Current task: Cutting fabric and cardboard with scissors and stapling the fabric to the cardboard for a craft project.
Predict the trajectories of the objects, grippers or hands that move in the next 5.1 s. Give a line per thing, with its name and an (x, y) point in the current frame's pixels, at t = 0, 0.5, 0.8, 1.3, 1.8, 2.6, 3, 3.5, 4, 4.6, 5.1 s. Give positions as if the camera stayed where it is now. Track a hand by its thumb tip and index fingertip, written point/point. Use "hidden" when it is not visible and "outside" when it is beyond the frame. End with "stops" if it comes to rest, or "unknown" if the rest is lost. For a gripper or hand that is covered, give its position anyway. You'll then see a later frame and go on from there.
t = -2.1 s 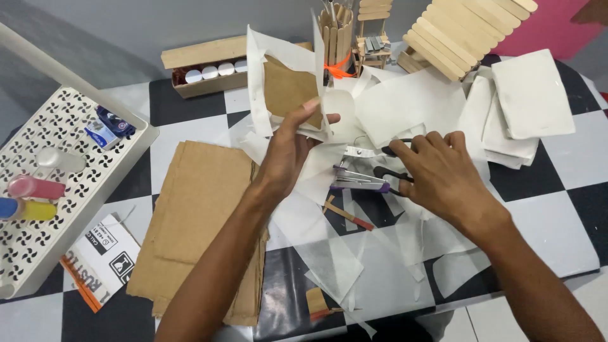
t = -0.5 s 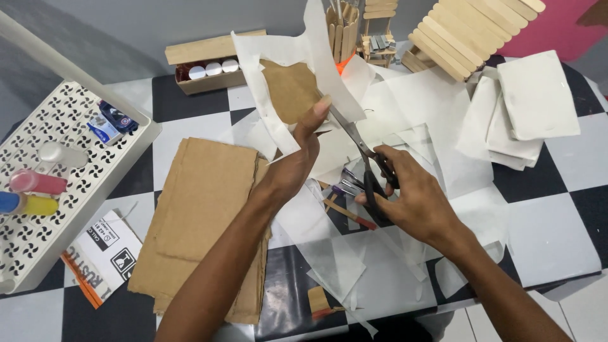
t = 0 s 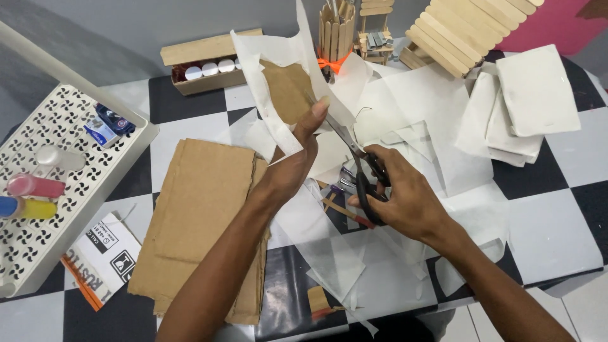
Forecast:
cardboard piece wrapped in white fabric: (285, 85) (287, 85) (284, 81) (288, 84) (307, 91) (312, 94) (318, 98) (325, 100) (299, 89) (337, 70) (313, 69)
black-handled scissors: (353, 147) (353, 151) (339, 141) (337, 140) (337, 125) (339, 114) (348, 112) (355, 105) (395, 77) (434, 62) (320, 156)
left hand: (319, 106)/(341, 89) (316, 102)/(338, 85) (307, 115)/(322, 98) (320, 117)/(331, 101) (337, 128)/(344, 108) (339, 125)/(345, 111) (338, 122)/(345, 112) (333, 122)/(342, 116) (298, 85)/(334, 91) (321, 96)/(321, 95) (316, 98)/(326, 100)
right hand: (348, 196)/(364, 148) (346, 194)/(357, 154) (329, 187)/(342, 144) (331, 179)/(341, 144) (325, 172)/(340, 139) (325, 158)/(337, 134) (334, 150)/(341, 127) (343, 137)/(349, 120) (375, 107)/(380, 76) (384, 88)/(421, 62) (332, 138)/(329, 129)

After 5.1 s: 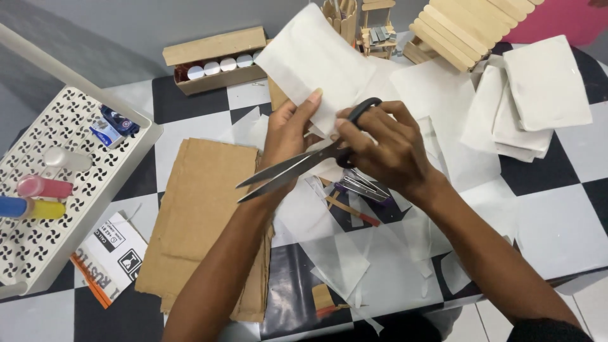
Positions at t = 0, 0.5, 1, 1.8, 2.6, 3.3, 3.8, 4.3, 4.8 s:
cardboard piece wrapped in white fabric: (315, 66) (348, 65) (363, 47) (337, 106) (318, 57) (294, 55) (355, 93) (371, 55) (309, 64)
black-handled scissors: (323, 154) (448, 69) (441, 69) (420, 67) (401, 69) (402, 108) (442, 50) (461, 52) (397, 93)
left hand: (318, 95)/(328, 97) (331, 106)/(342, 103) (348, 108)/(352, 101) (289, 79)/(293, 54) (343, 110)/(339, 92) (334, 107)/(318, 79) (335, 145)/(316, 144) (327, 103)/(305, 77) (289, 80)/(292, 62)
right hand: (336, 136)/(333, 127) (393, 95)/(422, 68) (376, 93)/(413, 66) (382, 120)/(400, 74) (356, 103)/(383, 71) (377, 156)/(386, 111) (401, 89)/(445, 34) (411, 81)/(443, 52) (390, 142)/(385, 100)

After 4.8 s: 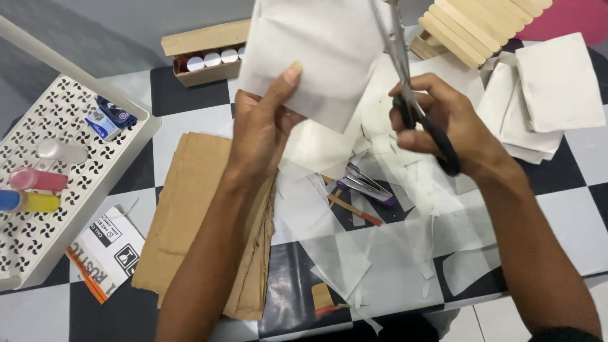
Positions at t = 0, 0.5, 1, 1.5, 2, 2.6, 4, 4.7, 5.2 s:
cardboard piece wrapped in white fabric: (315, 57) (313, 58) (334, 62) (333, 61) (341, 64) (342, 69) (367, 83) (370, 84) (372, 87)
black-handled scissors: (407, 90) (402, 147) (401, 147) (405, 149) (411, 152) (415, 152) (401, 154) (390, 151) (390, 150)
left hand: (294, 74)/(297, 55) (295, 74)/(293, 56) (315, 83)/(316, 65) (297, 77)/(302, 72) (306, 81)/(311, 77) (308, 87)/(312, 77) (331, 100)/(333, 101) (334, 102)/(336, 108) (336, 105)/(339, 110)
right hand: (397, 142)/(393, 97) (408, 184)/(395, 157) (407, 182)/(401, 162) (414, 184)/(407, 165) (422, 189)/(411, 166) (429, 189)/(415, 164) (416, 195)/(400, 168) (406, 192)/(392, 170) (400, 189)/(404, 167)

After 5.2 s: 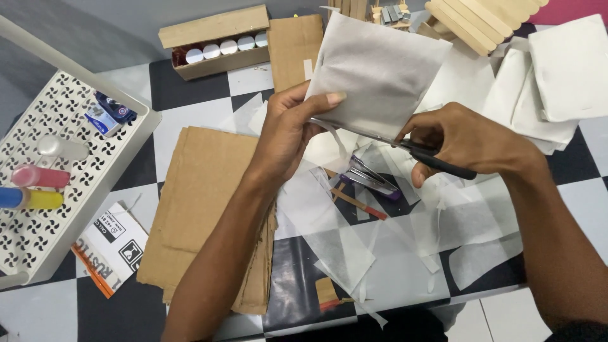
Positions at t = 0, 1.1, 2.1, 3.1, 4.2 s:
cardboard piece wrapped in white fabric: (376, 78) (380, 81) (384, 85) (383, 83) (307, 35)
black-handled scissors: (395, 143) (391, 145) (394, 148) (385, 150) (375, 137)
left hand: (338, 98)/(341, 103) (342, 103)/(343, 106) (346, 105)/(347, 108) (347, 105)/(347, 106) (288, 67)/(285, 60)
right hand: (406, 184)/(409, 161) (401, 185)/(420, 165) (398, 188)/(433, 163) (389, 189)/(408, 163) (406, 165)/(387, 138)

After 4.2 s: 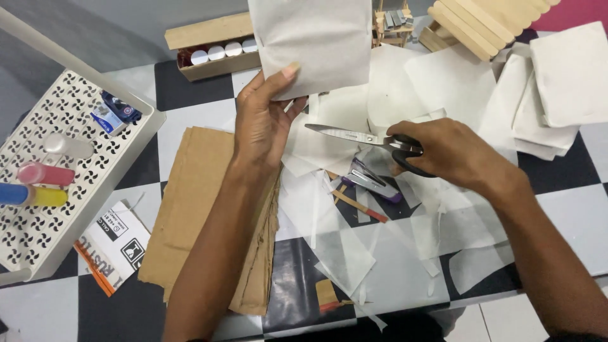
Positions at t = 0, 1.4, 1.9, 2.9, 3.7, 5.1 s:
cardboard piece wrapped in white fabric: (312, 40) (356, 51) (360, 42) (419, 68) (349, 33) (339, 40)
black-handled scissors: (378, 141) (366, 148) stops
purple stapler: (372, 181) (372, 181) (372, 181) (372, 181) (372, 181) (367, 160)
left hand: (293, 71)/(290, 64) (336, 89)/(332, 72) (341, 93)/(336, 79) (375, 124)/(373, 119) (354, 93)/(337, 77) (341, 96)/(335, 84)
right hand: (408, 169)/(389, 142) (379, 93)/(380, 88) (373, 101)/(372, 85) (357, 108)/(356, 95) (359, 94)/(354, 96) (361, 146)/(355, 131)

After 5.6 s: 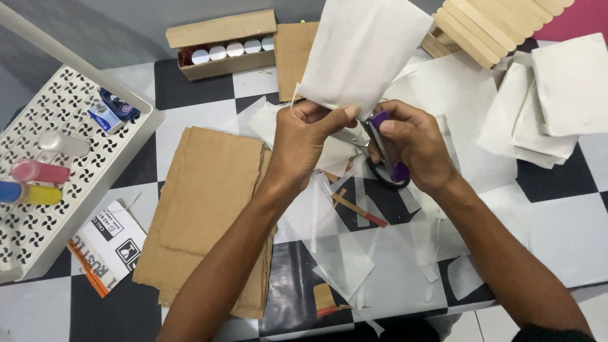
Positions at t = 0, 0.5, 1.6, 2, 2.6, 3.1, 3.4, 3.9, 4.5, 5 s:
cardboard piece wrapped in white fabric: (363, 52) (368, 55) (363, 50) (374, 56) (387, 62) (354, 56) (331, 45) (337, 62) (347, 64) (348, 62)
purple stapler: (388, 147) (391, 146) (401, 129) (454, 106) (457, 106) (419, 116) (414, 123) (410, 121) (415, 121) (416, 123)
left hand: (356, 109)/(349, 98) (365, 117)/(355, 108) (346, 95)/(347, 83) (344, 97)/(345, 80) (350, 100)/(355, 80) (348, 99)/(331, 77) (330, 87)/(303, 60) (341, 96)/(334, 82) (351, 104)/(340, 85) (356, 103)/(346, 86)
right hand: (379, 126)/(365, 120) (379, 123)/(363, 123) (414, 108)/(392, 99) (422, 81)/(447, 74) (425, 85)/(459, 74) (385, 97)/(414, 83) (395, 87)/(403, 80) (380, 102)/(394, 83) (378, 105)/(394, 85) (379, 106)/(403, 87)

